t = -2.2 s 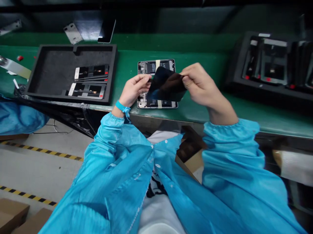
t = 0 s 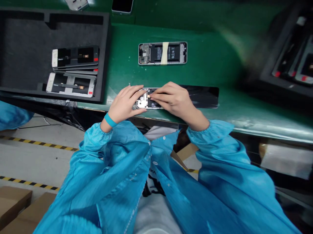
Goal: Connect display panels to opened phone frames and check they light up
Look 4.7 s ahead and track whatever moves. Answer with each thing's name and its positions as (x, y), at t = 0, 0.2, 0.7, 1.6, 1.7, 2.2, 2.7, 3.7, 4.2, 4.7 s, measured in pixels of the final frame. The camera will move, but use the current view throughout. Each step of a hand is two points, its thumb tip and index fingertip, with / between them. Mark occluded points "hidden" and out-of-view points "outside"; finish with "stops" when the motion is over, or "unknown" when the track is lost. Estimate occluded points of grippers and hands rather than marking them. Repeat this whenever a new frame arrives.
black display panel with flex cable: (200, 97) (200, 97) (200, 97) (200, 97) (200, 97) (200, 97) (200, 97) (200, 97) (200, 97) (193, 97)
left hand: (147, 111)/(147, 92) (146, 111)/(148, 95) (145, 110)/(148, 97) (147, 111)/(149, 83) (147, 111)/(149, 84) (146, 112)/(148, 89) (144, 109)/(147, 95) (144, 112)/(145, 88) (148, 114)/(150, 83) (153, 109)/(162, 82)
right hand: (152, 99)/(146, 98) (151, 99)/(147, 98) (150, 99)/(145, 97) (151, 95)/(145, 91) (152, 96)/(146, 92) (151, 100)/(147, 96) (151, 100)/(146, 96) (151, 103)/(144, 99) (167, 100)/(160, 83) (188, 110)/(189, 81)

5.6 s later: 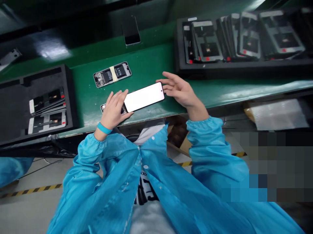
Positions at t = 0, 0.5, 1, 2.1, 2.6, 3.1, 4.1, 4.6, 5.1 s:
black display panel with flex cable: (144, 97) (145, 96) (143, 99) (142, 100) (138, 100) (121, 91) (50, 103) (51, 99) (43, 105)
left hand: (131, 111)/(129, 90) (130, 111)/(127, 92) (130, 114)/(127, 89) (117, 111)/(115, 105) (116, 114)/(114, 107) (116, 103)/(111, 80) (42, 109)/(39, 111) (64, 109)/(62, 92) (62, 103)/(54, 87)
right hand: (163, 93)/(160, 73) (168, 100)/(157, 77) (148, 107)/(149, 81) (148, 106)/(147, 88) (151, 100)/(148, 95) unknown

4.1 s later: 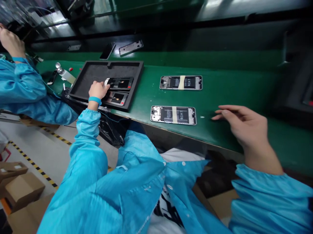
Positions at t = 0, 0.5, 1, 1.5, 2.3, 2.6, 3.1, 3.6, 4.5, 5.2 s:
black display panel with flex cable: hidden hidden hidden hidden outside outside (202, 116) (213, 112) stops
left hand: (109, 86)/(106, 86) (123, 92)/(126, 80) (128, 87)/(126, 74) (159, 117)/(162, 106) (158, 115)/(159, 107) (164, 108)/(167, 105) (167, 100)/(163, 96) (174, 106)/(166, 107) (159, 120)/(161, 110) (156, 119)/(161, 113)
right hand: (219, 112)/(218, 109) (250, 115)/(249, 111) (263, 117)/(262, 111) outside outside outside (214, 106)/(213, 112) (174, 112)/(172, 107) (169, 115)/(165, 114) (169, 115)/(164, 114)

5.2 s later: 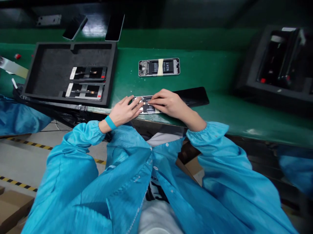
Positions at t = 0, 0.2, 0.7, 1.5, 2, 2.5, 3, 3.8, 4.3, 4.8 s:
black display panel with flex cable: (191, 98) (191, 98) (191, 98) (181, 99) (180, 101) (187, 101) (182, 101) (182, 102) (189, 101) (187, 101)
left hand: (139, 110)/(143, 102) (139, 110)/(144, 102) (138, 111)/(139, 92) (146, 112)/(154, 93) (164, 112)/(174, 85) (161, 110)/(174, 89) (140, 109)/(140, 93) (139, 112)/(142, 102) (167, 117)/(170, 89) (164, 111)/(175, 88)
right hand: (150, 104)/(146, 103) (150, 104)/(145, 103) (146, 108)/(140, 105) (179, 111)/(179, 85) (175, 113)/(177, 85) (197, 99)/(216, 67) (182, 112)/(189, 84) (182, 113)/(188, 86) (161, 120)/(159, 104) (223, 110)/(218, 87)

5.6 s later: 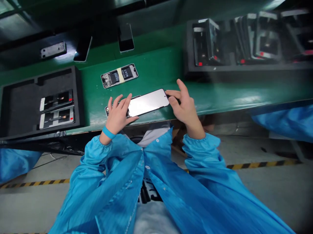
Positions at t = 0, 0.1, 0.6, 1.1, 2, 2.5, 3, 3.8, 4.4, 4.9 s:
black display panel with flex cable: (148, 103) (146, 103) (149, 103) (148, 103) (126, 111) (81, 88) (69, 85) (54, 80) (53, 81) (57, 85)
left hand: (136, 116)/(132, 93) (134, 117)/(131, 93) (122, 119)/(124, 100) (122, 117)/(121, 107) (116, 110)/(125, 105) (66, 86)/(67, 82) unknown
right hand: (170, 98)/(176, 78) (167, 98)/(174, 79) (165, 100)/(171, 83) (159, 105)/(167, 84) (132, 117)/(127, 101) (96, 106)/(88, 81) (157, 93)/(161, 79) (157, 94)/(157, 87) (157, 94)/(157, 90) (158, 93)/(158, 87)

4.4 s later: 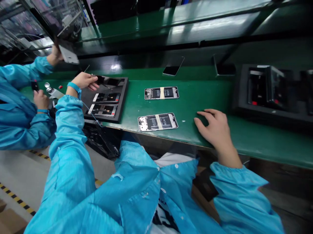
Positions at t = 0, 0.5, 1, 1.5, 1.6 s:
left hand: (98, 79)/(96, 81) (108, 80)/(99, 85) (128, 113)/(134, 106) (126, 134)/(133, 127) (127, 134)/(133, 128)
right hand: (195, 118)/(195, 114) (197, 118)/(197, 112) outside outside outside

